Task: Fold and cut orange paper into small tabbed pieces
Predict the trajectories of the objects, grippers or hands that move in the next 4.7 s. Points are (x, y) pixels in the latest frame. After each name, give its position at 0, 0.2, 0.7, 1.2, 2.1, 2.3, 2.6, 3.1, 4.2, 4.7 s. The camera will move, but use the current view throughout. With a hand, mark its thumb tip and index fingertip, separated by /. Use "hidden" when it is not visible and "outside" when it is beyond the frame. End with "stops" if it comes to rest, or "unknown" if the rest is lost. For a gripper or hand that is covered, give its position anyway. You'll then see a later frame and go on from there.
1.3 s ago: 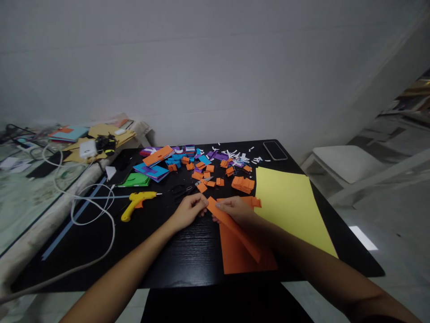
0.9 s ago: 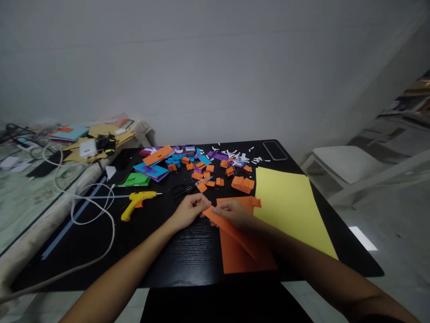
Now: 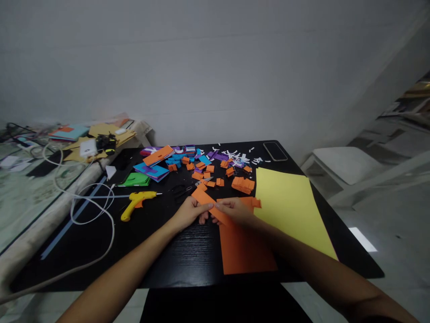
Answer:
long folded orange paper strip: (216, 211) (213, 208) (213, 207) (214, 213) (220, 239) (221, 239) (223, 241) (224, 242) (227, 239) (227, 240)
left hand: (214, 204)/(207, 216) (211, 200)/(206, 212) (211, 200)/(206, 212) (213, 203)/(204, 215) (216, 204)/(207, 214) (216, 203)/(208, 215) (218, 204)/(210, 216) (218, 204)/(210, 216) (214, 206)/(214, 201) (214, 206)/(214, 201)

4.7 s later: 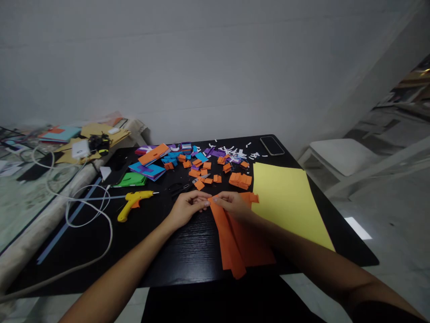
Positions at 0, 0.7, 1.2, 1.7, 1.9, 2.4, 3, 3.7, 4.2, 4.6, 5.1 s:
long folded orange paper strip: (225, 236) (226, 236) (224, 233) (226, 227) (226, 225) (222, 217) (213, 210) (209, 206) stops
left hand: (211, 203)/(211, 199) (212, 201)/(208, 204) (210, 199)/(205, 205) (208, 197)/(205, 203) (208, 197)/(203, 203) (202, 195)/(198, 200) (206, 203)/(201, 210) (196, 203)/(197, 205) (202, 209)/(205, 210) stops
right hand: (211, 198)/(211, 204) (210, 200)/(215, 208) (211, 197)/(218, 208) (212, 198)/(212, 206) (211, 200)/(213, 207) (211, 209)/(215, 213) (208, 209)/(211, 212) (213, 205)/(211, 207) stops

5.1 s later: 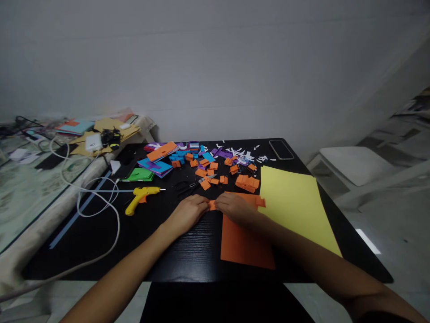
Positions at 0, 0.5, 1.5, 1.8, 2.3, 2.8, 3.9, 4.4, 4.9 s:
left hand: (208, 208)/(210, 209) (208, 208)/(210, 209) (208, 209)/(209, 209) (208, 208)/(210, 209) (208, 208)/(210, 209) (209, 208)/(211, 208) (207, 209)/(210, 210) (200, 208)/(200, 212) (184, 210)/(184, 214)
right hand: (219, 208)/(216, 211) (219, 208)/(217, 211) (217, 208)/(216, 212) (218, 207)/(216, 211) (222, 205)/(222, 203) (234, 201)/(237, 207) (216, 215)/(211, 206) stops

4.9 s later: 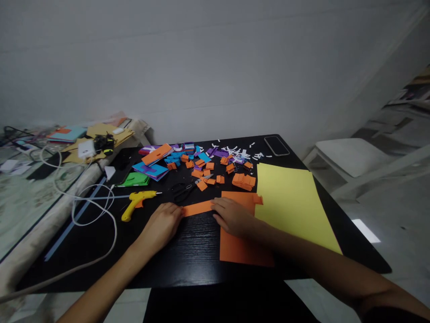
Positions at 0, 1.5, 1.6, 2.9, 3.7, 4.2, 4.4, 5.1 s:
long folded orange paper strip: (210, 206) (213, 205) (213, 205) (214, 205) (218, 206) (210, 226) (211, 224) (214, 224)
left hand: (181, 213)/(182, 217) (196, 221)/(194, 210) (195, 220)/(194, 210) (193, 219)/(193, 210) (215, 204)/(213, 202) (216, 200)/(209, 209) (215, 197)/(208, 207) (217, 199)/(211, 203)
right hand: (214, 215)/(210, 209) (230, 207)/(232, 211) (230, 206)/(232, 212) (230, 204)/(233, 203) (227, 203)/(228, 199) (217, 200)/(219, 191) (219, 200)/(218, 193) (220, 199)/(220, 198)

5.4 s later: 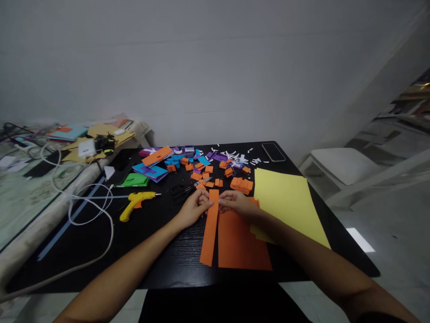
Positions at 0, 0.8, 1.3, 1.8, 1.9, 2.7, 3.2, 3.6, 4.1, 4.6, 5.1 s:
long folded orange paper strip: (210, 226) (212, 227) (212, 229) (209, 228) (211, 231) (200, 227) (199, 228) (197, 229) (195, 232) (196, 240) (193, 237)
left hand: (215, 201)/(209, 200) (217, 202)/(207, 211) (218, 203)/(207, 211) (216, 202)/(213, 199) (216, 203)/(215, 201) (221, 214)/(216, 202) (220, 206)/(217, 209) (220, 205)/(216, 211) stops

